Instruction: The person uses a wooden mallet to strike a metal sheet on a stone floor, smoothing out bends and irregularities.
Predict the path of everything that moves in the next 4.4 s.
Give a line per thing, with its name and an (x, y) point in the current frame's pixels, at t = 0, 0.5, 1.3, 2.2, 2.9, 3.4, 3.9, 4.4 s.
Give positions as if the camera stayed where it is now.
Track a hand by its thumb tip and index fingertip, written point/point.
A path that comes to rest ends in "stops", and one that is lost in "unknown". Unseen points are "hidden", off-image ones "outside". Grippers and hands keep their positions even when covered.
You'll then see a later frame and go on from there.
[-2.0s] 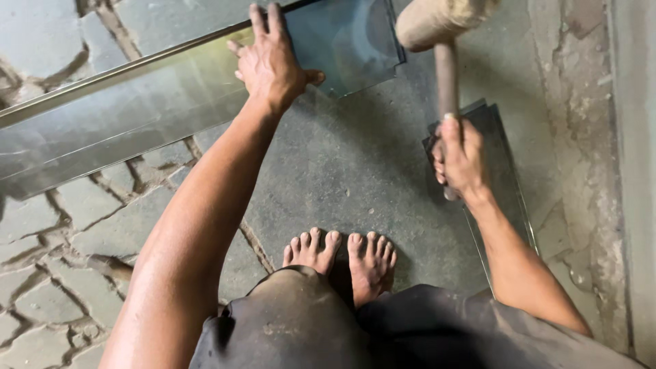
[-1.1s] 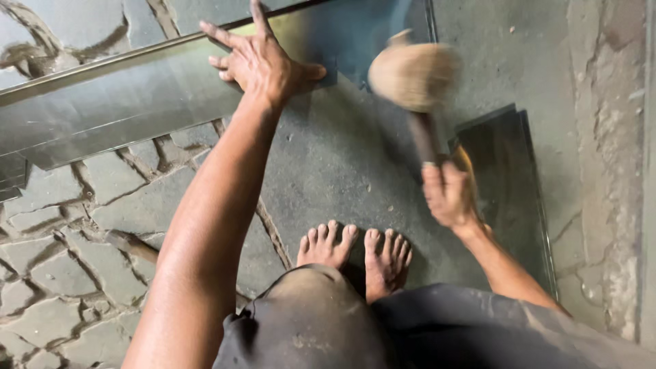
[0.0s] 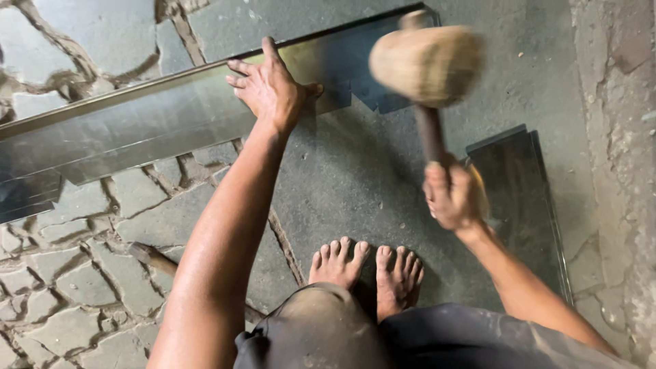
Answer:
wooden mallet: (427, 90) (447, 125) (642, 309) outside (586, 253) (575, 221) outside outside
long notched metal sheet: (205, 108) (201, 117) (443, 62) (453, 93) (456, 108) (438, 78) (448, 83) (447, 119)
left hand: (319, 89)/(264, 40) (324, 99)/(267, 43) (507, 185)/(542, 103) (448, 247)/(462, 164) (450, 249)/(465, 162) (457, 248)/(464, 159) (464, 241)/(464, 150) (464, 237)/(465, 149)
right hand: (428, 162)/(427, 180) (448, 207)/(441, 222) (584, 346)/(558, 346) outside/(615, 287) (551, 321)/(534, 318) (555, 291)/(531, 295) (626, 249)/(577, 244) (627, 331)/(592, 303)

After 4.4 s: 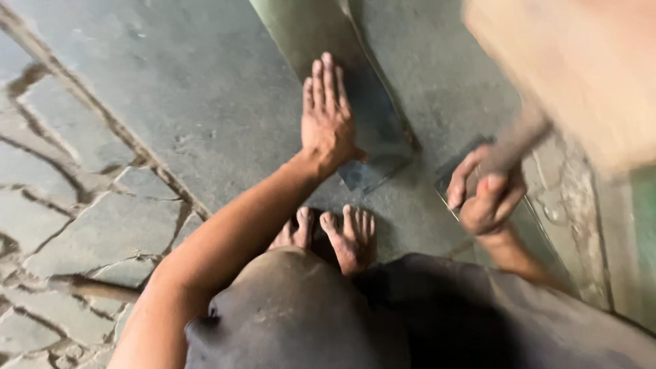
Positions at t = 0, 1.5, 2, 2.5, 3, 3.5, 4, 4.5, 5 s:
wooden mallet: (564, 92) (466, 170) outside (643, 3) (416, 71) (494, 88) (470, 113) outside (431, 27)
long notched metal sheet: (313, 36) (321, 44) outside outside (329, 18) (346, 34) outside outside (320, 12)
left hand: (366, 157)/(339, 64) (367, 160)/(338, 63) (379, 162)/(345, 72) (356, 130)/(314, 33) (356, 128)/(313, 29) (355, 125)/(316, 31) (358, 126)/(317, 23) (341, 105)/(288, 0) (335, 99)/outside
right hand: (492, 179)/(470, 171) (446, 228)/(438, 226) (574, 143)/(524, 133) (520, 120)/(481, 123) (449, 151)/(436, 165) (450, 172)/(438, 181) (458, 186)/(442, 195) (486, 82)/(449, 96) (434, 118)/(428, 134)

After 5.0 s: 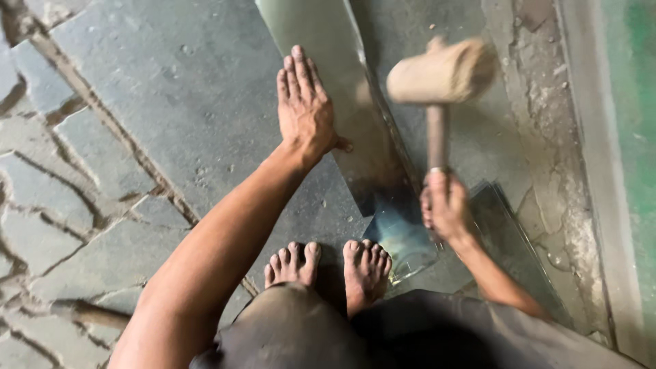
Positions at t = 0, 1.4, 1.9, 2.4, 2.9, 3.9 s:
wooden mallet: (438, 90) (493, 145) (495, 140) (461, 31) outside outside
long notched metal sheet: (336, 72) (340, 67) (357, 96) (343, 87) (341, 111) (340, 108)
left hand: (346, 147)/(304, 52) (351, 144)/(310, 51) (348, 108)/(310, 26) (335, 106)/outside (328, 104)/outside (326, 105)/outside
right hand: (439, 172)/(433, 183) (457, 222)/(441, 225) (474, 211)/(451, 218) (468, 151)/(441, 166) (525, 68)/(471, 80) outside

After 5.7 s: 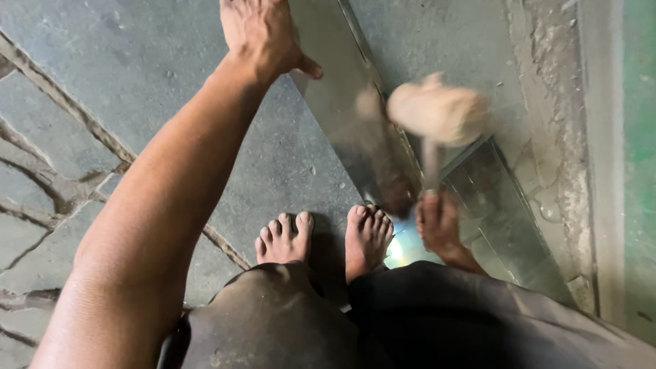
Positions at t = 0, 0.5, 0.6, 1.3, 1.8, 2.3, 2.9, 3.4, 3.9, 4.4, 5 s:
wooden mallet: (435, 125) (548, 133) (431, 102) (420, 23) (531, 17) outside outside outside outside outside outside
long notched metal sheet: hidden hidden hidden (303, 48) (305, 34) (295, 13) outside outside outside outside (315, 82)
right hand: (440, 194)/(430, 200) (461, 193)/(442, 189) (442, 181)/(429, 184) (430, 136)/(422, 147) (439, 116)/(421, 115) (409, 68)/(401, 85) outside/(400, 30) outside outside outside outside

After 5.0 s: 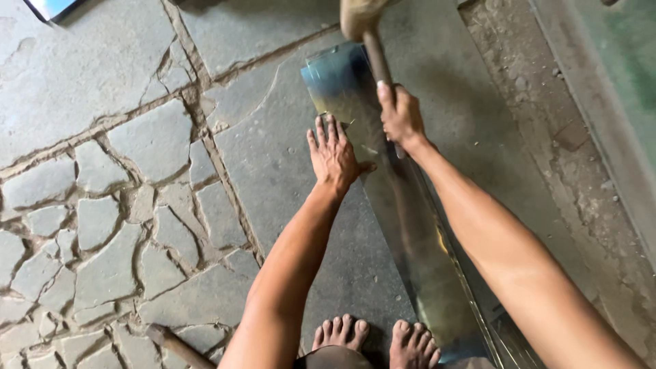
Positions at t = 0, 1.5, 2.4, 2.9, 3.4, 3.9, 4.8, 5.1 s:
wooden mallet: (369, 36) (446, 100) (306, 170) (311, 161) (306, 91) (436, 143) (591, 170) (484, 134)
long notched metal sheet: (402, 205) (512, 330) stops
long notched metal sheet: (51, 8) hidden outside outside (64, 109) (251, 194) (248, 257) (251, 237)
left hand: (373, 167)/(337, 115) (241, 135)/(217, 118) (107, 57)/(88, 39) (24, 45)/(12, 43) (115, 271)/(92, 280) (135, 319)/(96, 324) (339, 221)/(335, 188) (346, 227)/(335, 179)
right hand: (380, 80)/(385, 98) (450, 158)/(450, 170) (350, 165)/(355, 142) (352, 154)/(357, 131) (353, 92)/(362, 62) (490, 165)/(513, 156) (557, 261)/(524, 250) (504, 209)/(479, 224)

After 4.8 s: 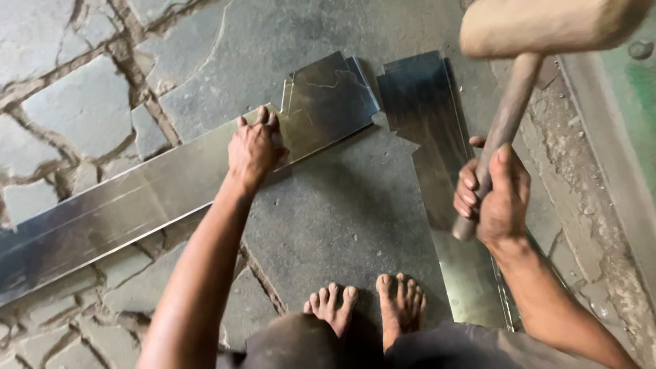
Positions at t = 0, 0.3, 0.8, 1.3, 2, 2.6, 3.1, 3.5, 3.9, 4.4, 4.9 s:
wooden mallet: (533, 51) (425, 21) (475, 48) (400, 75) (406, 31) (415, 52) (420, 69) (394, 82) (372, 34) (316, 40) (308, 80)
long notched metal sheet: (169, 187) (166, 168) (170, 166) (174, 168) (179, 159) (180, 163) (177, 162) (176, 167) (168, 167) (167, 170) (160, 176)
left hand: (284, 149)/(276, 112) (292, 155)/(275, 102) (288, 154)/(273, 101) (284, 155)/(271, 100) (286, 152)/(270, 99) (287, 151)/(270, 97) (287, 146)/(260, 88) (289, 146)/(223, 97) stops
right hand: (494, 157)/(464, 152) (445, 109)/(422, 131) (462, 128)/(435, 143) (409, 164)/(399, 162) (405, 111)/(401, 126) (415, 120)/(411, 137) (429, 148)/(422, 162) (410, 143)/(411, 157) (389, 109)/(387, 124) (349, 97)/(359, 116) (347, 138)/(356, 153)

